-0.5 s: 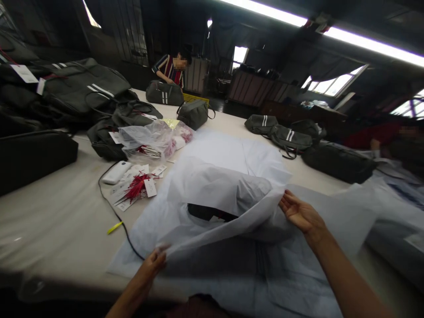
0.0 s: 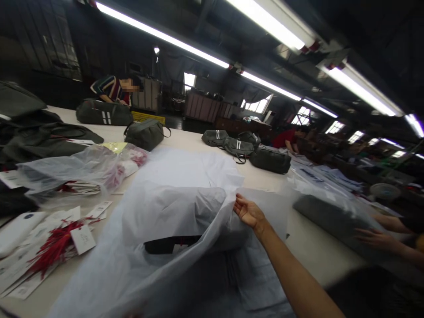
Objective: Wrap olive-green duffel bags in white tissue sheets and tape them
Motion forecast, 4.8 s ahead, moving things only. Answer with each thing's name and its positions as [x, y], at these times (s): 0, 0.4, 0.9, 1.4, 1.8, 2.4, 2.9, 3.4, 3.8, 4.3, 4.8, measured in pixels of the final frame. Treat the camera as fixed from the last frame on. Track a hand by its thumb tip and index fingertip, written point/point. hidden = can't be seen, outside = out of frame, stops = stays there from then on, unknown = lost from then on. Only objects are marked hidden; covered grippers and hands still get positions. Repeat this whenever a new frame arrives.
white tissue sheet: [199, 225] [193, 219] [190, 214] [195, 213] [194, 212] [190, 212] [190, 210] [191, 206] [193, 205] [215, 208] [222, 204]
right hand: [236, 200]/[237, 193] [237, 200]/[236, 193] [237, 201]/[237, 193] [239, 201]/[238, 193] [238, 198]/[238, 191] [237, 198]/[237, 192] [234, 200]/[231, 194] [238, 184]/[239, 182] [274, 222]/[266, 224] [283, 205]/[279, 210] [272, 203]/[268, 205]

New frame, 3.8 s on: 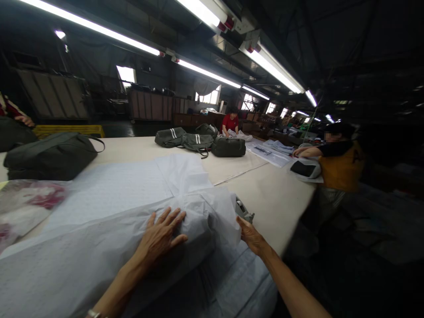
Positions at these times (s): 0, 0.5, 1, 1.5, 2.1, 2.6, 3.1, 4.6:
white tissue sheet: [136, 243] [167, 234] [176, 224] [168, 231] [161, 231] [158, 232] [169, 226] [171, 228]
left hand: [183, 234]/[185, 214] [174, 236]/[177, 213] [169, 230]/[173, 207] [181, 223]/[179, 208] [186, 222]/[187, 206] [189, 215]/[184, 204] [189, 214]/[182, 206] [188, 218]/[180, 209]
right hand: [236, 217]/[231, 221] [242, 194]/[240, 199] [232, 196]/[230, 198] [234, 193]/[236, 185] [188, 213]/[180, 202] [185, 199]/[178, 195] [212, 191]/[208, 186] [258, 215]/[260, 221]

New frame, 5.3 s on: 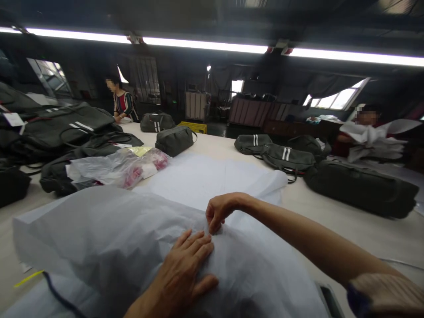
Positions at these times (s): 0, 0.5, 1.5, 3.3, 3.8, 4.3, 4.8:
white tissue sheet: [176, 252] [172, 243] [168, 247] [111, 212] [116, 224] [118, 228] [119, 232]
left hand: [214, 279]/[217, 249] [215, 283]/[215, 249] [221, 289]/[214, 254] unknown
right hand: [212, 236]/[215, 232] [213, 239]/[212, 226] [205, 209]/[208, 197] [118, 216]/[118, 209] [137, 203]/[140, 207] [143, 200]/[145, 207] [146, 201]/[150, 206]

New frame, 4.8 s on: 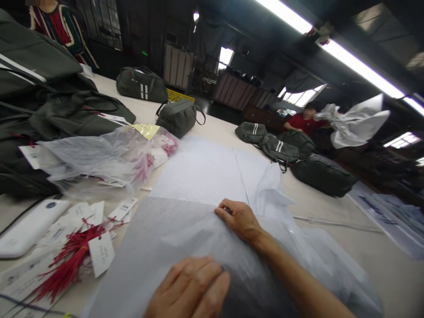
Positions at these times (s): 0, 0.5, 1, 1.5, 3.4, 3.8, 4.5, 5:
white tissue sheet: [215, 256] [230, 254] [243, 251] [244, 251] [257, 252] [244, 253] [234, 255] [233, 248]
strip of clear tape: hidden hidden hidden hidden hidden [319, 281] [238, 236] [231, 225]
left hand: [214, 317]/[222, 280] [226, 238]/[222, 219] [236, 235]/[222, 218] [224, 226]/[227, 217] [238, 227]/[230, 220] [231, 229]/[223, 217] [230, 235]/[223, 221] [228, 223]/[227, 226]
right hand: [216, 209]/[217, 213] [255, 205]/[242, 188] [254, 241]/[245, 215] [274, 237]/[258, 209] unknown

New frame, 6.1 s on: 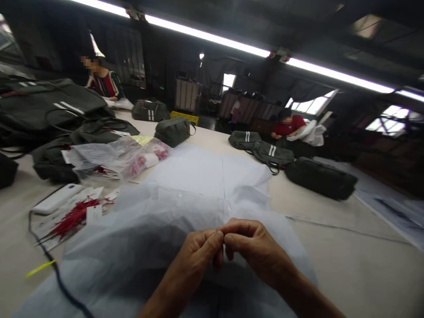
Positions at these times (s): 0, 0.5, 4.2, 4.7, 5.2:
white tissue sheet: [212, 175] [212, 175] [212, 175] [184, 236] [188, 235]
left hand: [222, 231]/[220, 267] outside unknown
right hand: [223, 240]/[218, 238] outside unknown

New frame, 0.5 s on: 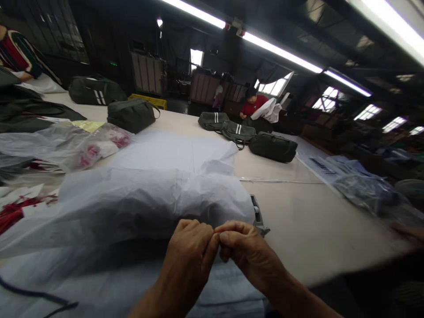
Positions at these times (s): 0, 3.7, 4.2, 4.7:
white tissue sheet: [179, 153] [179, 153] [157, 216] [161, 214]

